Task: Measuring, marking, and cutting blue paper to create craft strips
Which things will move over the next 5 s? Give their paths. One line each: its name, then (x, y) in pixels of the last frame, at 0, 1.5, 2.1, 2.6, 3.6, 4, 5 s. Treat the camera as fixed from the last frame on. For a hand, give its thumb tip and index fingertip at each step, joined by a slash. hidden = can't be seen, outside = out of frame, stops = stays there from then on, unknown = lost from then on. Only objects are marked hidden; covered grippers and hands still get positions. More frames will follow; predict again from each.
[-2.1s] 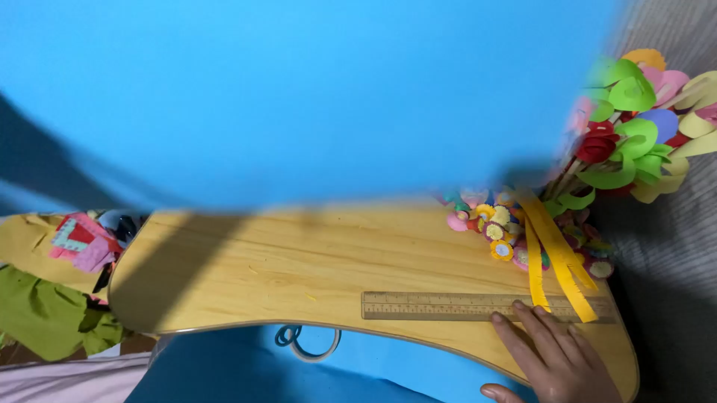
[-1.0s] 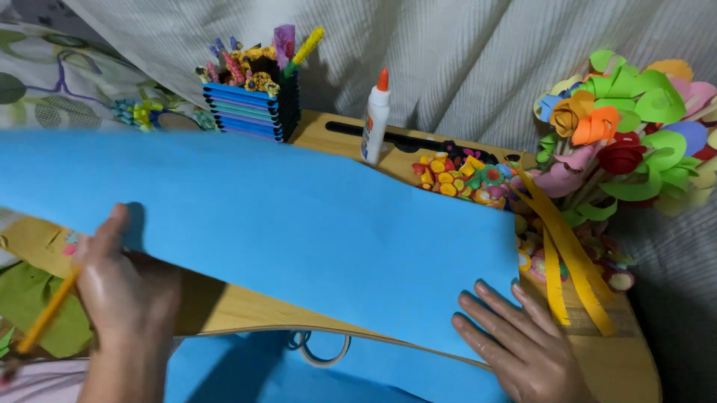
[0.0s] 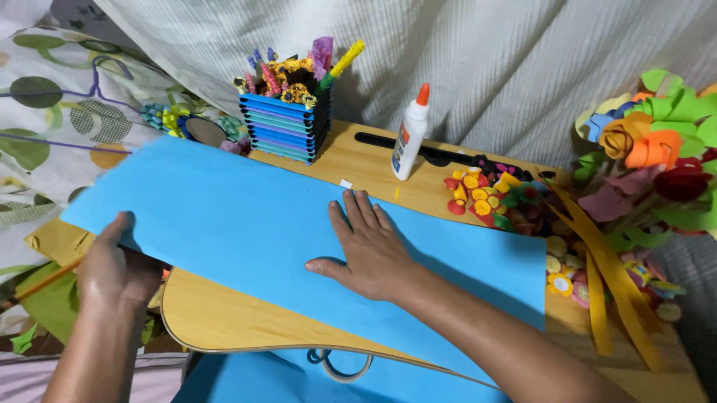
blue paper sheet with pencil lines: (308, 246) (390, 259) (405, 267) (406, 267) (406, 267) (369, 257) (361, 262)
yellow pencil: (49, 279) (465, 330) (491, 322) (300, 201) (350, 146) stops
left hand: (127, 212)/(131, 202) (480, 318)/(492, 294) (514, 366)/(512, 339) (331, 145)/(291, 137) (347, 211)/(321, 176) (302, 212)/(289, 169) (367, 359)/(382, 284)
right hand: (309, 264)/(331, 202) outside (533, 328)/(493, 302) (518, 372)/(490, 306) (506, 360)/(486, 304) (481, 318)/(447, 289) (489, 306)/(442, 278)

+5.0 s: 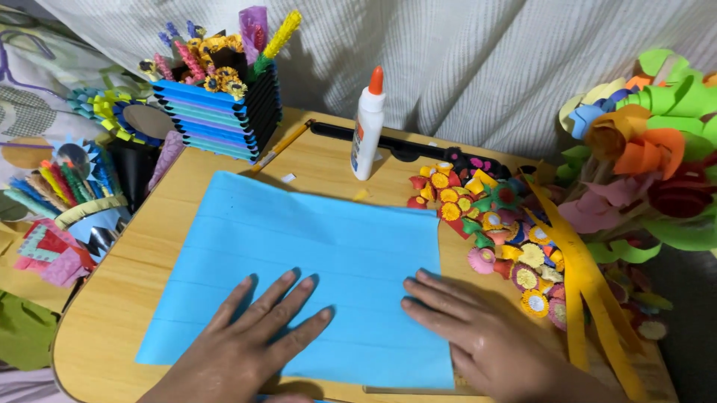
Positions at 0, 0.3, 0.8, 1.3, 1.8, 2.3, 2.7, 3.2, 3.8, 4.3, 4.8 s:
blue paper sheet with pencil lines: (308, 285) (303, 296) (310, 294) (309, 285) (314, 278) (315, 276) (304, 264) (301, 262) (301, 258) stops
left hand: (313, 399)/(329, 315) outside/(322, 332) (329, 386)/(336, 316) (387, 396)/(392, 364) (396, 385)/(400, 356) (236, 371)/(224, 315) (210, 302)/(195, 268) (306, 362)/(307, 287) (381, 360)/(392, 329) stops
right hand: (455, 332)/(402, 303) (444, 366)/(442, 331) (445, 351)/(424, 318) (448, 357)/(421, 306) (454, 362)/(423, 319) (452, 361)/(423, 326) (439, 346)/(407, 316) (433, 347)/(407, 312) (432, 349)/(407, 309) (434, 347)/(409, 306) (434, 345)/(406, 302)

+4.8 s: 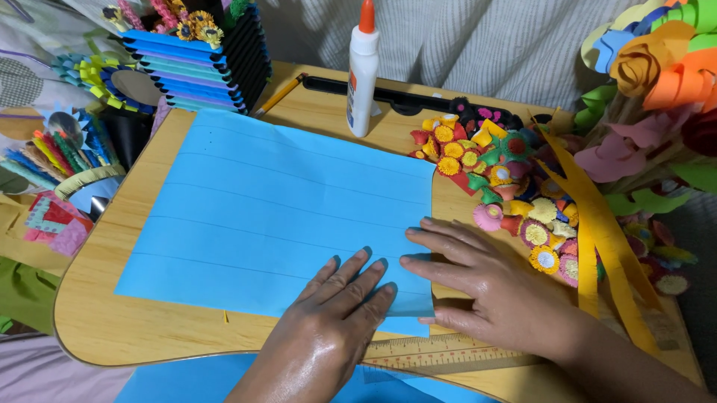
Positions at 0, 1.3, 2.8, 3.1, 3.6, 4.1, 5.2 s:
left hand: (374, 320)/(392, 290) (382, 333)/(397, 308) (389, 336)/(398, 315) (391, 337)/(398, 315) (390, 336)/(397, 315) (390, 334)/(395, 318) (384, 336)/(394, 313)
right hand: (431, 306)/(401, 264) (443, 328)/(422, 327) (440, 328)/(425, 334) (441, 329)/(425, 339) (441, 331)/(426, 335) (442, 333)/(424, 337) (442, 323)/(431, 324)

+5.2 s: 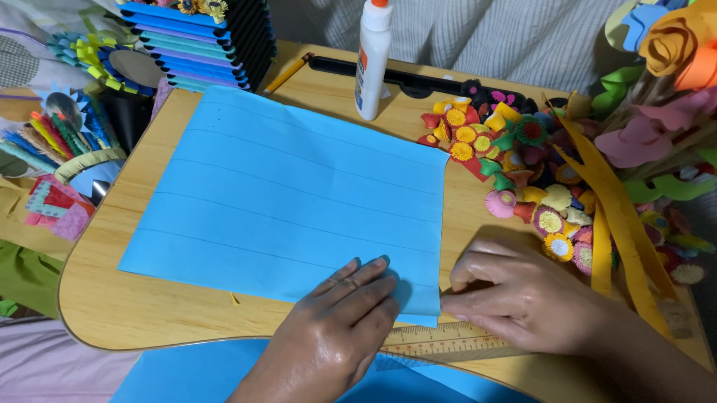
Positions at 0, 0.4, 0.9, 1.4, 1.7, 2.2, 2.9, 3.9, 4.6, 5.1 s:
blue paper sheet with pencil lines: (298, 201) (295, 203) (295, 203) (295, 205) (297, 203) (296, 205) (296, 207) (283, 213) (294, 212) (289, 212)
left hand: (393, 324)/(402, 301) (398, 328)/(404, 308) (398, 326)/(403, 311) (398, 324)/(403, 310) (396, 324)/(404, 310) (391, 332)/(400, 317) (386, 338)/(402, 315) (176, 289)/(179, 220) (158, 263)/(186, 179) (196, 254)/(224, 224)
right hand: (452, 311)/(441, 313) (452, 313)/(438, 312) (455, 312)/(437, 311) (450, 316)/(433, 307) (454, 319)/(437, 316) (454, 324)/(430, 321) (380, 254)/(346, 234) (338, 296)/(305, 229) (349, 324)/(308, 227) (348, 318)/(307, 232)

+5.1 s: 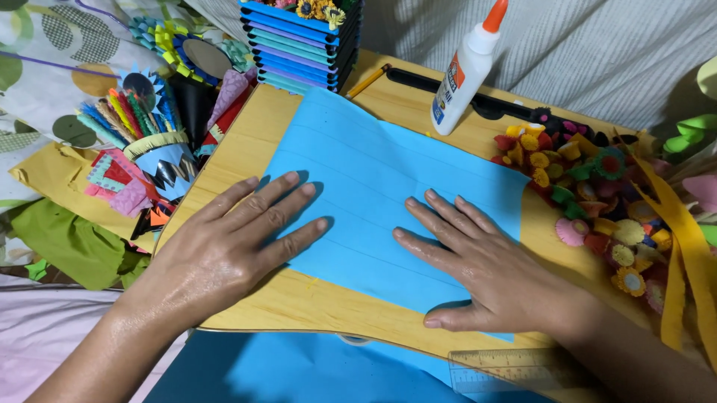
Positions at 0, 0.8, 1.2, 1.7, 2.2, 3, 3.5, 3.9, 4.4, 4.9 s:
left hand: (291, 243)/(327, 218) (271, 253)/(319, 218) (274, 255)/(321, 217) (273, 251)/(321, 219) (277, 268)/(313, 232) (265, 332)/(267, 332) (285, 210)/(295, 153) (323, 213)/(336, 158) (312, 216)/(325, 163) (309, 221)/(323, 167)
right hand: (422, 323)/(392, 234) (428, 334)/(391, 243) (432, 333)/(394, 247) (419, 297)/(391, 268) (373, 283)/(344, 226) (373, 282)/(341, 231) (375, 280)/(337, 246) (376, 286)/(337, 247) (374, 291)/(337, 248) (383, 292)/(345, 251)

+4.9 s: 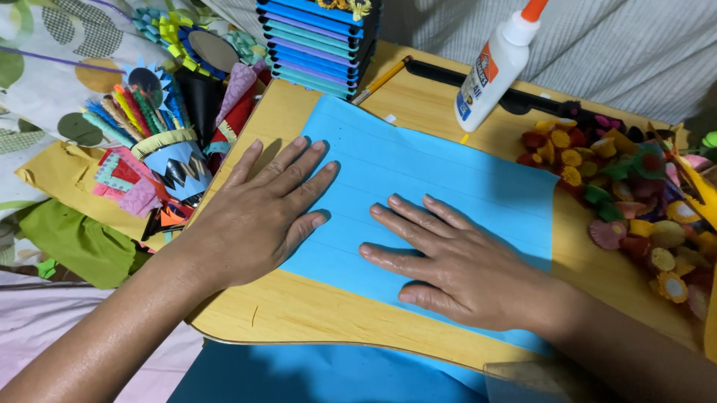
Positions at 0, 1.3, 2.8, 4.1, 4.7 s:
blue paper sheet with pencil lines: (406, 224) (412, 221) (401, 236) (404, 245) (406, 240)
left hand: (322, 221)/(336, 165) (317, 224)/(337, 168) (338, 237)/(315, 170) (278, 350)/(321, 286) (266, 346)/(303, 294)
right hand: (400, 296)/(360, 253) (472, 326)/(435, 276) (434, 278)/(406, 235) (492, 330)/(464, 259) outside/(395, 396)

